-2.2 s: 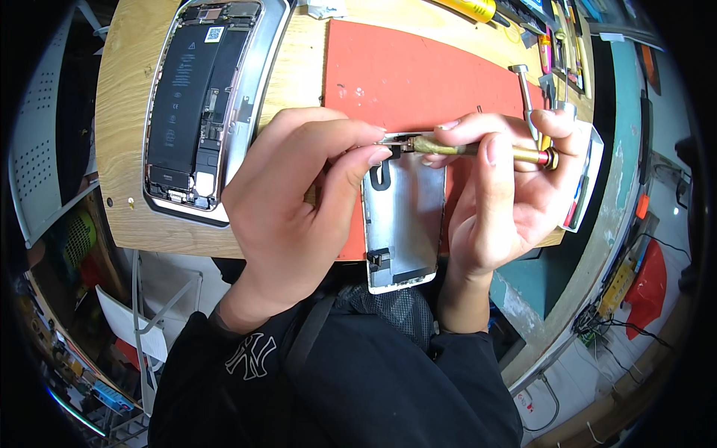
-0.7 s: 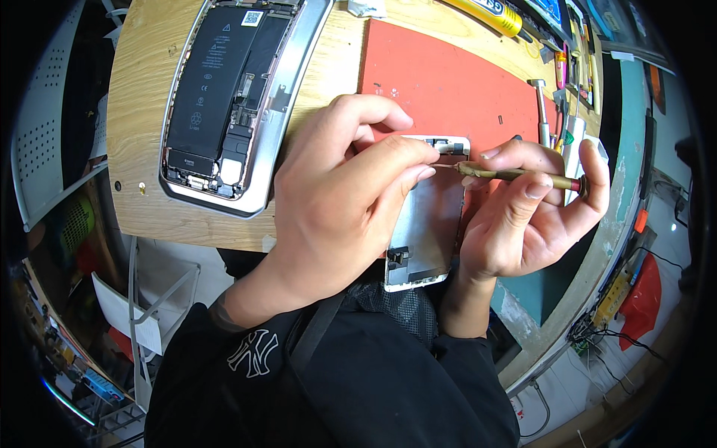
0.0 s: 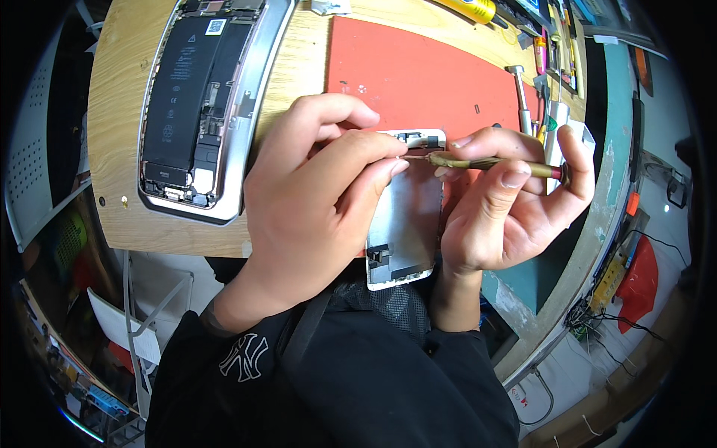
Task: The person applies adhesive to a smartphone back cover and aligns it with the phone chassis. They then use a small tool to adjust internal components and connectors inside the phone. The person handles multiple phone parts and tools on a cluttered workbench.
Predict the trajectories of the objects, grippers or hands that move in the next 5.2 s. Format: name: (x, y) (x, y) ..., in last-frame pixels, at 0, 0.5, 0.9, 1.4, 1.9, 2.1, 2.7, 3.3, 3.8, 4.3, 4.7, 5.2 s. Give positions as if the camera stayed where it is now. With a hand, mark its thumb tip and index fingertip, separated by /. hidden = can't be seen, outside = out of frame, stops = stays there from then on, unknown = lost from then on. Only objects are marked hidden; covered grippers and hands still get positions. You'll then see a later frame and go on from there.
brass precision screwdriver: (487, 165) (487, 164) (495, 164) (481, 163) (459, 171) (458, 170) (463, 173) (595, 113) (617, 22) (589, 25) (584, 23) (571, 18)
white phone display assembly: (404, 213) (405, 211) (403, 211) (403, 212) (400, 211) (403, 211) (404, 212) (421, 216) (428, 209) (445, 186) (446, 184) (444, 180)
left hand: (382, 163)/(390, 146) (381, 163)/(388, 143) (386, 173)/(391, 133) (381, 171)/(392, 135) (375, 167)/(390, 135) (373, 170)/(388, 134) (388, 171)/(391, 136) (391, 170)/(403, 132) (404, 164)/(436, 123) (414, 139)/(446, 110) (419, 158)/(450, 121) (427, 183)/(452, 132)
right hand: (519, 165)/(569, 116) (516, 165)/(566, 114) (525, 162)/(575, 120) (488, 150)/(552, 116) (435, 174)/(500, 111) (437, 202)/(481, 106) (455, 170)/(484, 124) (615, 107)/(629, 87) (637, 39)/(636, 34) (608, 29)/(603, 15) (600, 26)/(593, 11) (588, 23)/(580, 9)

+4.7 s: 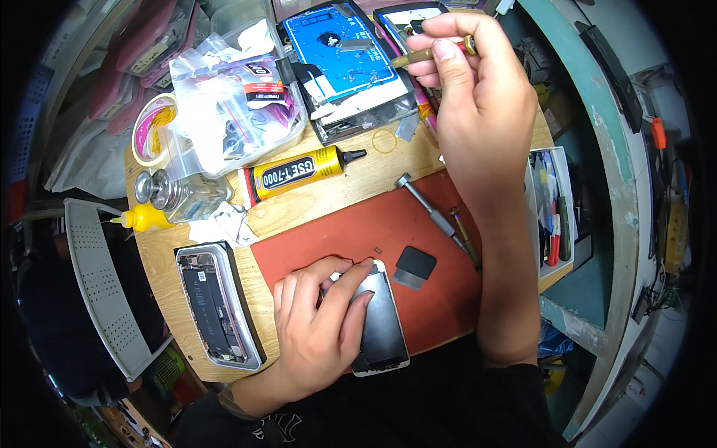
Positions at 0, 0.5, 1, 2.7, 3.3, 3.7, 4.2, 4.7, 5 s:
brass precision screwdriver: (428, 54) (421, 57) hidden (390, 49) (358, 44) (359, 37) (366, 34) (377, 24) (398, 22)
left hand: (363, 296)/(366, 264) (369, 316)/(366, 277) (363, 315)/(365, 279) (373, 321)/(374, 289) (377, 326)/(376, 290) (376, 325)/(375, 290) (375, 324)/(373, 289) (370, 312)/(369, 283) (377, 308)/(370, 281)

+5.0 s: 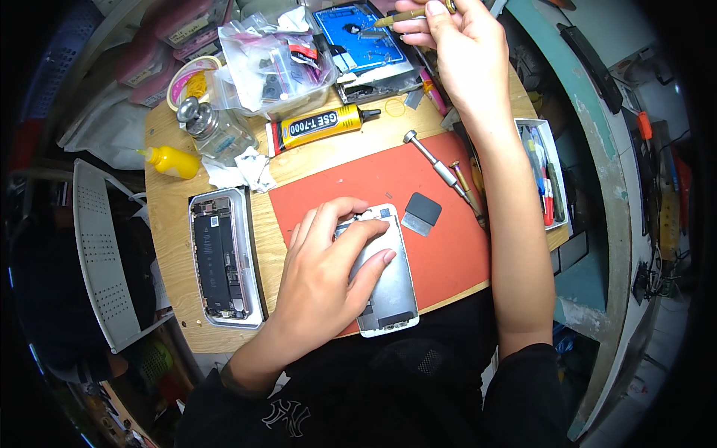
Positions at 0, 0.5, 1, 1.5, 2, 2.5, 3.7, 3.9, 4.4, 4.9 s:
brass precision screwdriver: (409, 15) outside (388, 0) (381, 16) (379, 13) (384, 19) (397, 90) (396, 162) (393, 193) (395, 189)
left hand: (387, 258)/(381, 227) (384, 248)/(384, 200) (376, 258)/(384, 202) (378, 257)/(384, 208) (378, 257)/(385, 206) (379, 257)/(385, 208) (318, 206)/(305, 167) (335, 231)/(321, 205) (328, 245)/(326, 220) (335, 233)/(335, 212)
right hand: (439, 15)/(418, 15) outside outside (394, 1)/(389, 1) (389, 0)/outside outside (448, 23)/(406, 22) (456, 85)/(412, 71) (479, 142)/(437, 98) (423, 168)/(422, 111)

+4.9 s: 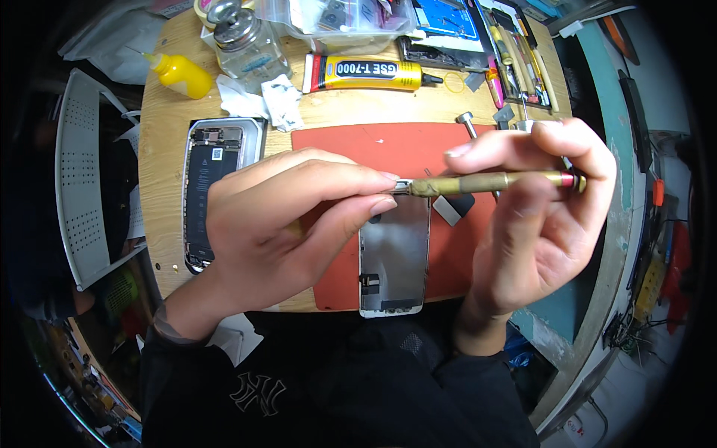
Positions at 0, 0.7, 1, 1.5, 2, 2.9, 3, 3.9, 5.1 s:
brass precision screwdriver: (487, 183) (463, 181) (460, 181) (458, 184) (470, 186) (534, 191) (531, 188) (525, 159) (523, 210)
left hand: (373, 202)/(383, 180) (374, 219)/(396, 190) (372, 219)/(394, 189) (371, 220)/(394, 188) (383, 207)/(395, 183) (399, 157)/(406, 147) (391, 171)/(399, 159) (454, 138)/(440, 113) (249, 214)/(192, 164)
right hand: (542, 177)/(534, 110) (469, 160)/(506, 114) (471, 162)/(503, 115) (465, 166)/(499, 120) (447, 170)/(483, 143) (542, 182)/(559, 163) (539, 178)/(554, 160) (535, 147)/(541, 132) (545, 196)/(557, 176)

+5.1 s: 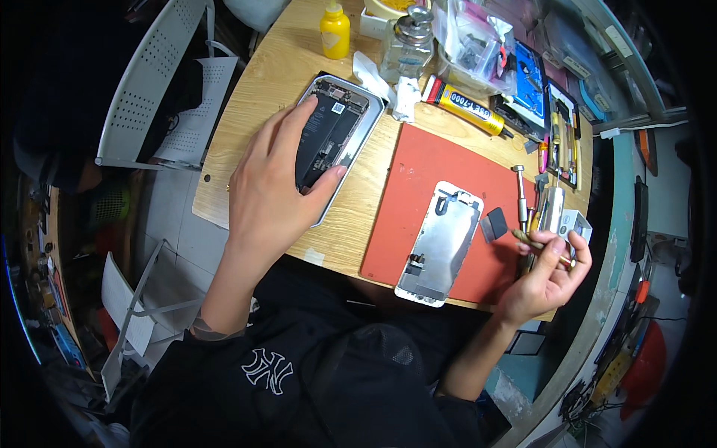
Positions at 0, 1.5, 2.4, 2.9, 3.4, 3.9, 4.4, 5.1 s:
brass precision screwdriver: (540, 248) hidden hidden hidden hidden (451, 304) (449, 299) (446, 292)
white phone display assembly: (440, 244) (440, 244) (440, 244) (440, 244) (441, 243) (439, 246) (468, 253) (429, 236)
open phone chassis with battery: (326, 140) (283, 124) (283, 127) (303, 130) (310, 130) (303, 129) (308, 127) (305, 123)
silver metal tray: (335, 147) (312, 153) (311, 151) (322, 154) (331, 157) stops
left hand: (332, 169)/(309, 103) (279, 122)/(281, 102) (275, 121)/(281, 104) (302, 140)/(293, 110) (320, 155)/(303, 114) (311, 138)/(294, 97) (315, 147)/(303, 106) (304, 141)/(299, 103)
right hand: (558, 240)/(569, 230) (340, 254)/(326, 221) (338, 243)/(331, 219) (333, 234)/(325, 213) (414, 292)/(458, 263) (401, 297)/(468, 265) (448, 322)/(457, 270) (391, 298)/(444, 253)

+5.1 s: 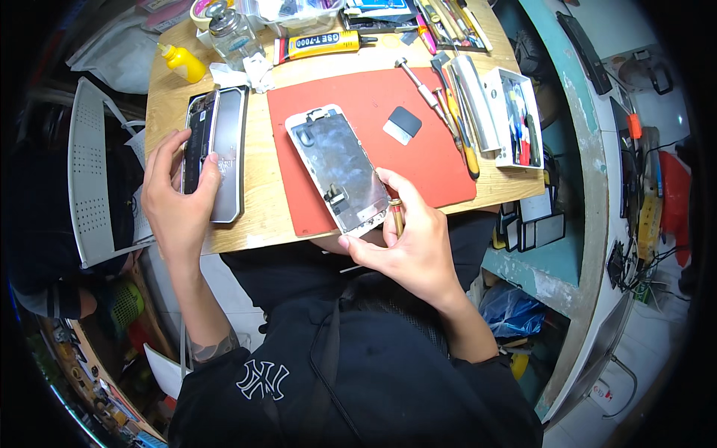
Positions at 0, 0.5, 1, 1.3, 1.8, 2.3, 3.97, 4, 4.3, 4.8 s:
brass precision screwdriver: (398, 215) (429, 178) (458, 143) (317, 206) hidden hidden (210, 228) (209, 229) (262, 78) (318, 116)
open phone chassis with battery: (199, 143) (197, 142) (194, 140) (205, 151) (224, 123) (236, 115) (170, 206) (170, 206) (169, 200) (170, 193)
silver metal tray: (220, 155) (220, 155) (220, 155) (220, 155) (220, 155) (228, 129) (145, 218) (144, 217) (153, 207) (154, 201)
black and silver pry blade: (402, 125) (402, 125) (421, 127) (418, 129) (418, 129) (418, 129) (418, 129) (418, 129) hidden hidden
left hand: (205, 157)/(187, 132) (201, 155)/(182, 133) (194, 155)/(178, 135) (217, 162)/(190, 136) (251, 147)/(220, 126) (233, 130)/(224, 122) (160, 224)/(157, 199) (160, 225)/(157, 200) (156, 221)/(151, 200) (156, 216)/(151, 195)
right hand: (344, 246)/(378, 179) (397, 138)/(417, 114) (428, 129)/(444, 112) (290, 216)/(291, 197) (260, 171)/(279, 168) (255, 136)/(278, 124) (191, 237)/(209, 230) (190, 238)/(208, 231) (234, 92)/(261, 92) (305, 125)/(319, 122)

